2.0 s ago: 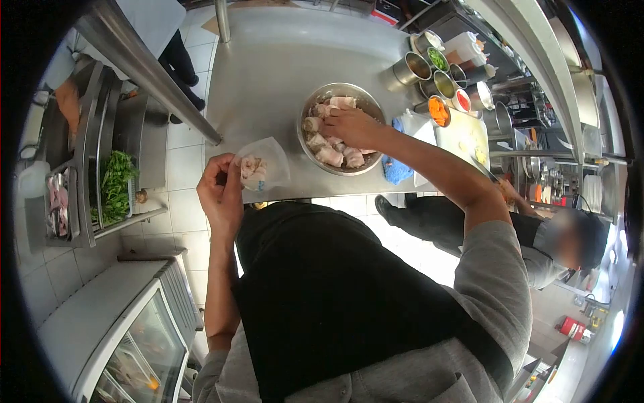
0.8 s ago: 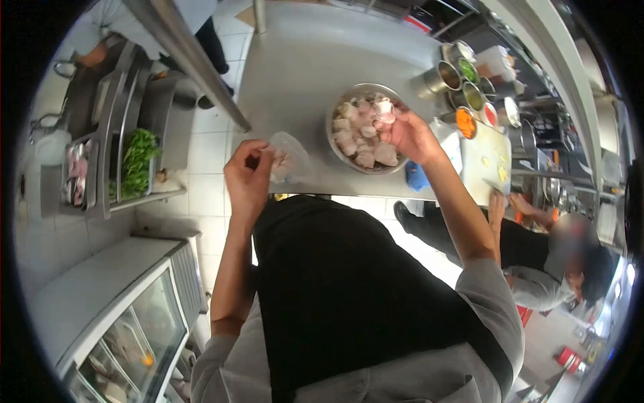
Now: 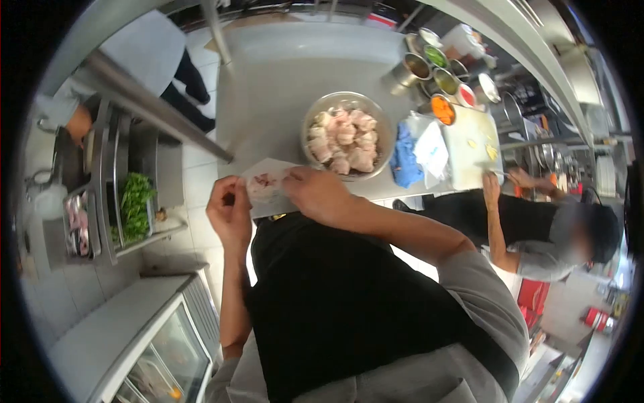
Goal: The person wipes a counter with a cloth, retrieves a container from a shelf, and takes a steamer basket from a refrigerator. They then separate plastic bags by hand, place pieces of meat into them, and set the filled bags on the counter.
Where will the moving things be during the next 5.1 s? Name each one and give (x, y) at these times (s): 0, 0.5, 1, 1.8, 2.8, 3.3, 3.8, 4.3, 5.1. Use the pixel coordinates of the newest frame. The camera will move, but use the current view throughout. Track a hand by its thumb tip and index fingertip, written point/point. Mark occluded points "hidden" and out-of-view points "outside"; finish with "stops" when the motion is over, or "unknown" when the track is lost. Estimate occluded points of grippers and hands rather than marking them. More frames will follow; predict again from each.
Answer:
clear plastic bag: (268, 185) (261, 182) (263, 183) (263, 183) (263, 192) (259, 175) (261, 117) (255, 131) (255, 131)
chunk of raw meat with pale skin: hidden (323, 119) (323, 119) (322, 120) (257, 175) hidden hidden hidden hidden
left hand: (242, 180)/(242, 179) (243, 168)/(242, 173) (245, 177)/(245, 181) (241, 174)/(242, 179) (239, 181)/(240, 183) (238, 158)/(239, 158) (251, 116)/(248, 119) (407, 159)/(412, 151) (431, 177)/(436, 157)
right hand: (298, 194)/(293, 185) (361, 135)/(353, 120) (350, 116)/(345, 110) (331, 128)/(328, 110) (266, 189)/(251, 167) (285, 167)/(273, 153) (298, 148)/(293, 130) (437, 206)/(440, 202) (441, 217)/(444, 217)

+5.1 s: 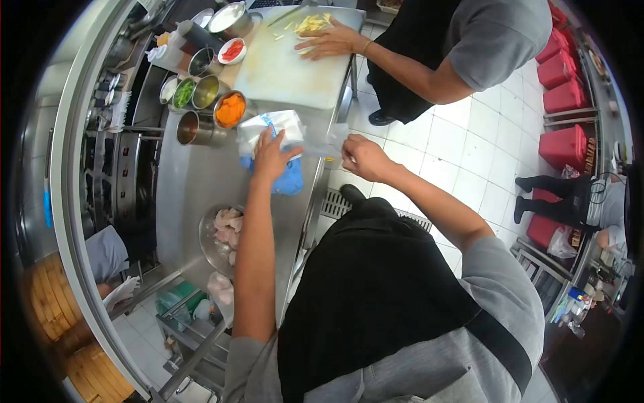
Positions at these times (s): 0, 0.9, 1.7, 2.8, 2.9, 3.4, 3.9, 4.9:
clear plastic bag: (322, 143) (319, 157) (310, 220) (287, 302) (279, 305) (252, 302) (248, 309) (241, 310)
left hand: (300, 146)/(282, 128) (286, 183)/(291, 181) (267, 221)/(272, 211) (282, 314)/(279, 314) (274, 319)/(270, 319) (269, 320)/(266, 319) (263, 318)/(257, 316) (230, 312)/(231, 307)
right hand: (347, 158)/(350, 152) (330, 91)/(319, 96) (361, 195)/(354, 195) (294, 317)/(308, 310) (288, 315)/(300, 310) (260, 317)/(265, 311) (265, 304)/(260, 296) (253, 235)/(240, 225)

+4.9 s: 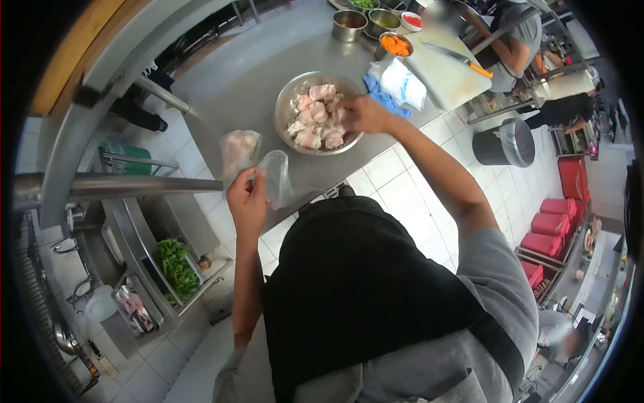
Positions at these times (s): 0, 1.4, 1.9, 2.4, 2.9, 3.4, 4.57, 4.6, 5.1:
clear plastic bag: (275, 178) (272, 181) (274, 180) (269, 190) (262, 187) (263, 185) (259, 188) (260, 187) (267, 179)
small chunk of raw meat: (343, 116) (272, 191) (274, 190) hidden hidden hidden hidden hidden hidden
pale chunk of raw meat: hidden hidden (340, 121) (279, 189) (258, 190) (258, 189) hidden hidden hidden
pink chunk of raw meat: hidden hidden hidden hidden hidden (313, 115) (262, 190) stops
left hand: (263, 169)/(260, 168) (259, 168)/(262, 167) (261, 166)/(265, 167) (257, 174)/(262, 171) (243, 178)/(246, 172) (244, 176)/(249, 170) (246, 177)/(249, 170) (246, 177)/(249, 170) (251, 172)/(254, 166)
right hand: (352, 125)/(343, 109) (318, 143)/(330, 124) (332, 120)/(339, 110) (280, 176)/(270, 177) (319, 134)/(316, 126) (310, 118)/(313, 102) (272, 191)/(268, 175) (272, 194)/(268, 177) (334, 105)/(323, 84)

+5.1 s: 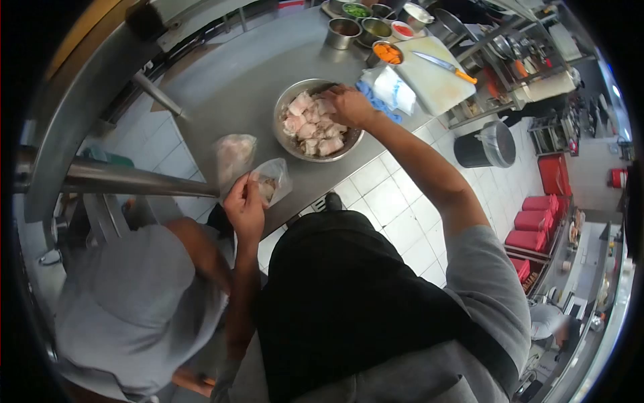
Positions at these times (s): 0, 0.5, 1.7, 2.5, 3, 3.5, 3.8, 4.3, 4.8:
clear plastic bag: (270, 182) (271, 184) (275, 188) (274, 173) (295, 177) (282, 177) (279, 181) (281, 183) (274, 180)
small whitish chunk of raw meat: hidden (334, 87) (265, 186) hidden hidden hidden hidden hidden hidden
fatty chunk of raw meat: hidden hidden hidden hidden hidden (361, 119) (286, 185) (274, 185) hidden
left hand: (254, 175)/(256, 169) (254, 175)/(254, 172) (250, 180)/(253, 174) (303, 158)/(303, 145) (299, 157)/(301, 144) (265, 173)/(263, 164) (262, 178)/(265, 172) (261, 183)/(263, 176) (310, 168)/(310, 153)
right hand: (331, 110)/(321, 90) (333, 94)/(331, 86) (341, 116)/(336, 109) (347, 138)/(342, 115) (345, 143)/(345, 124) (364, 107)/(354, 105) (299, 176)/(282, 167) (322, 162)/(313, 151) (341, 146)/(338, 129)

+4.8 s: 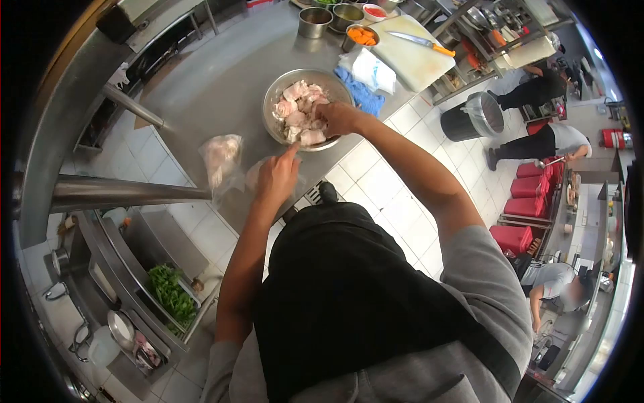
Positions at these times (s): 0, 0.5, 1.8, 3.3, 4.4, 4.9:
clear plastic bag: (264, 174) (266, 165) (276, 165) (226, 141) (347, 98) (347, 98)
left hand: (298, 158)/(296, 142) (306, 153)/(299, 146) (257, 159)/(261, 158) (201, 145)/(199, 143) (377, 83)/(377, 78) (380, 72)/(379, 70)
right hand: (327, 132)/(321, 116) (324, 138)/(318, 119) (328, 116)/(309, 116) (245, 161)/(241, 157) (442, 140)/(442, 137) (447, 138)/(445, 135)

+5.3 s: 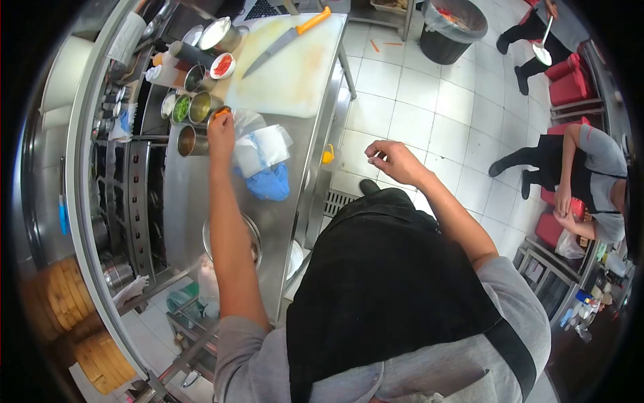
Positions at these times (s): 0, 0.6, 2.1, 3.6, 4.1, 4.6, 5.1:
clear plastic bag: (245, 127) (247, 112) (178, 169) (250, 233) (284, 263) (272, 266) (274, 261)
left hand: (231, 113)/(230, 113) (256, 128)/(255, 123) (131, 193)/(129, 188) (249, 239)/(254, 250) (276, 282)/(272, 281) (255, 272)/(256, 264) (258, 264)/(262, 259)
right hand: (373, 157)/(371, 151) (373, 161)/(371, 156) (276, 128)/(276, 132) (266, 233)/(262, 222) (284, 238)/(284, 233) (248, 258)/(245, 247) (246, 262)/(246, 249)

